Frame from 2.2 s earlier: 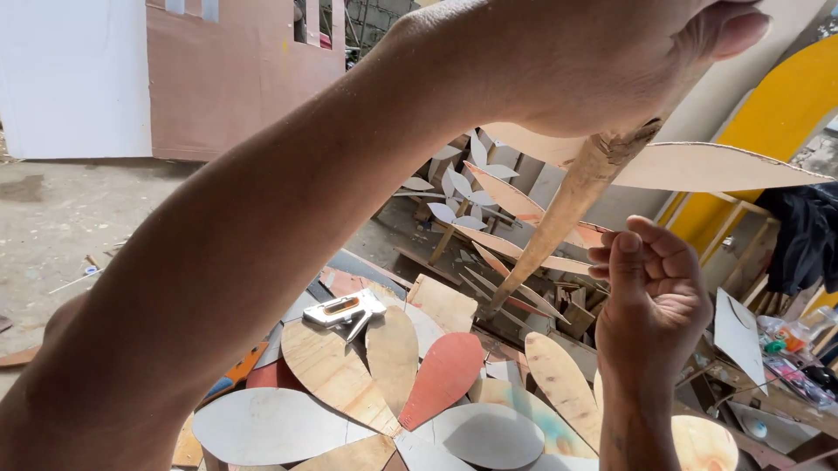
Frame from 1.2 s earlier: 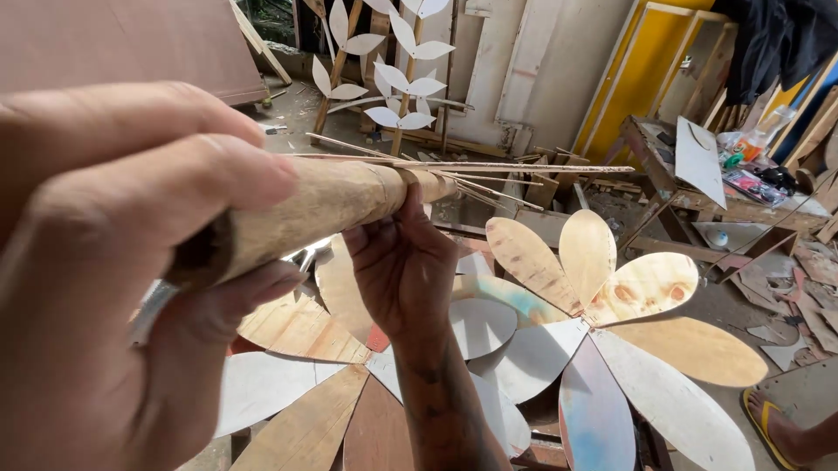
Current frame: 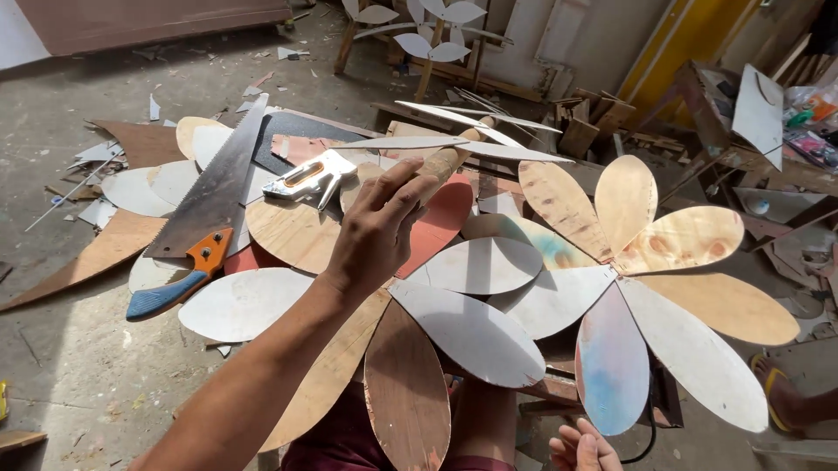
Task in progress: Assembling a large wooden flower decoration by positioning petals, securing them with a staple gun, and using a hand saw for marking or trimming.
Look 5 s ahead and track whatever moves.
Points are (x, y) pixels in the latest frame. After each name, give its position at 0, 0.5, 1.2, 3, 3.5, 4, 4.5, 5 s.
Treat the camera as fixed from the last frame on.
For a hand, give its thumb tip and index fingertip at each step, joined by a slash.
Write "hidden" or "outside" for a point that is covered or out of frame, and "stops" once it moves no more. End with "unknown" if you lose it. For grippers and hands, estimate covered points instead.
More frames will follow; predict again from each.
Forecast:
wooden pole with leaf cutouts: (448, 157) (421, 158) (380, 127) (392, 141) stops
large wooden flower with red, white and brown petals: (390, 284) (390, 284) (390, 284) (390, 284) (394, 289) stops
left hand: (416, 200)/(430, 181) (379, 194)/(398, 184) (324, 158)/(323, 134) (267, 339)/(267, 327) (295, 369)/(283, 345) (233, 391)/(235, 385) unknown

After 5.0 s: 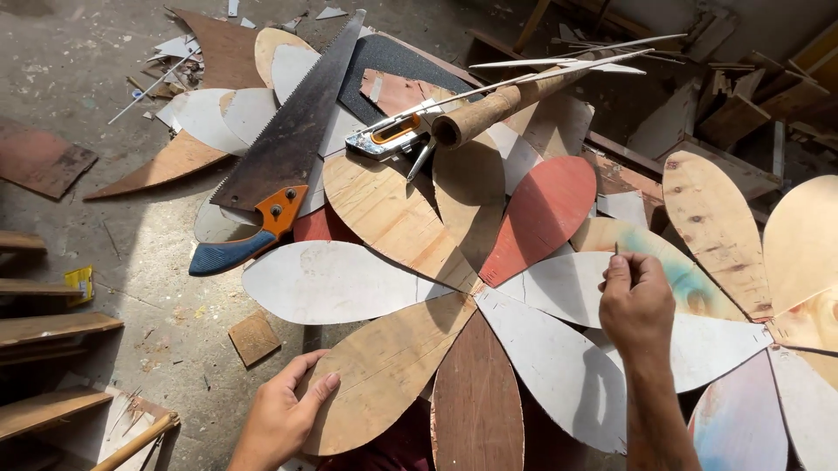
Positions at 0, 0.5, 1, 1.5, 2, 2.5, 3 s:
large wooden flower with red, white and brown petals: (475, 290) (476, 290) (478, 290) (477, 292) (474, 293) (474, 294) (490, 301)
small metal nail: (615, 249) (482, 281) (484, 285) (551, 318) (515, 335) (480, 352) (443, 370)
left hand: (334, 375)/(332, 355) (333, 378)/(332, 353) (334, 385)/(329, 349) (332, 385)/(326, 348) (331, 385)/(330, 352) (332, 384)/(327, 351) (362, 392)/(364, 366)
right hand: (614, 257)/(607, 263) (493, 289)/(487, 291) (499, 290)/(491, 293) (552, 330)/(546, 329) (479, 350)/(470, 342) (478, 349)/(470, 348) (451, 380)/(454, 362)

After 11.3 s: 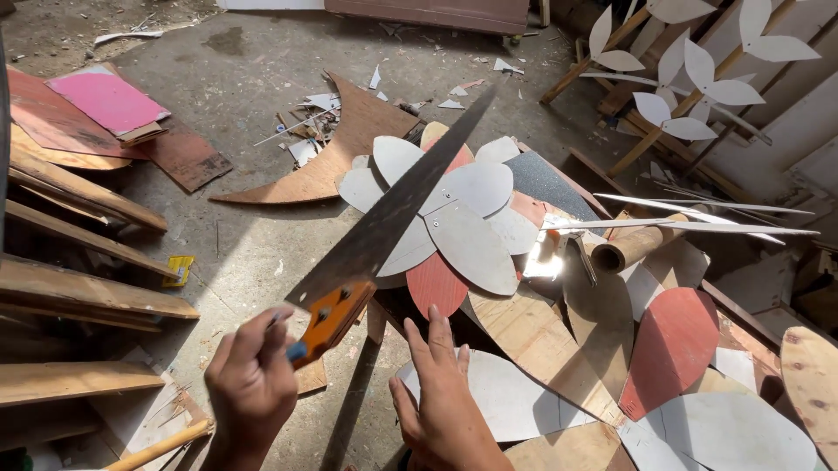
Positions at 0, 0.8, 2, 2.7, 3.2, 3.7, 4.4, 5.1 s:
hand saw with orange and blue handle: (373, 235) (486, 209) (475, 213) (475, 213) (475, 213) (475, 213) (475, 213) (499, 154)
small metal nail: hidden hidden (548, 406) (563, 445) outside outside (626, 425) hidden
left hand: (281, 329)/(286, 315) (450, 232)/(453, 222) (576, 395)/(572, 377) (595, 450)/(598, 425) outside outside (504, 339)/(500, 309) (450, 213)/(462, 207)

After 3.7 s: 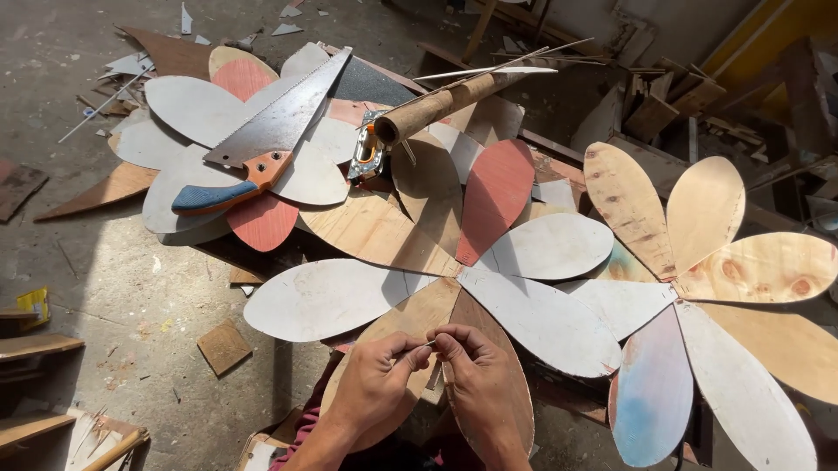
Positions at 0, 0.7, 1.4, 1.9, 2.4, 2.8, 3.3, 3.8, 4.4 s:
hand saw with orange and blue handle: (272, 131) (272, 131) (255, 55) (300, 123) (295, 132) stops
large wooden flower with red, white and brown petals: (460, 275) (460, 275) (460, 275) (460, 275) (460, 275) (458, 275) (460, 254) (449, 219) (448, 213)
small metal nail: (431, 343) (456, 269) hidden hidden (463, 267) (536, 408) hidden hidden hidden
left hand: (424, 348)/(434, 350) (314, 236)/(304, 211) (221, 134)/(233, 124) (276, 185)/(275, 166) (247, 294)/(247, 278) (352, 412)/(331, 366) (452, 416)/(494, 335) (460, 337)/(522, 293) (459, 323)/(516, 296)
right hand: (439, 332)/(427, 338) (463, 259)/(462, 257) (473, 253)/(474, 245) (467, 255)/(470, 250) (472, 259)/(476, 257) (546, 410)/(541, 406) (575, 411)/(563, 398) (639, 414)/(631, 400) (531, 352)/(531, 353)

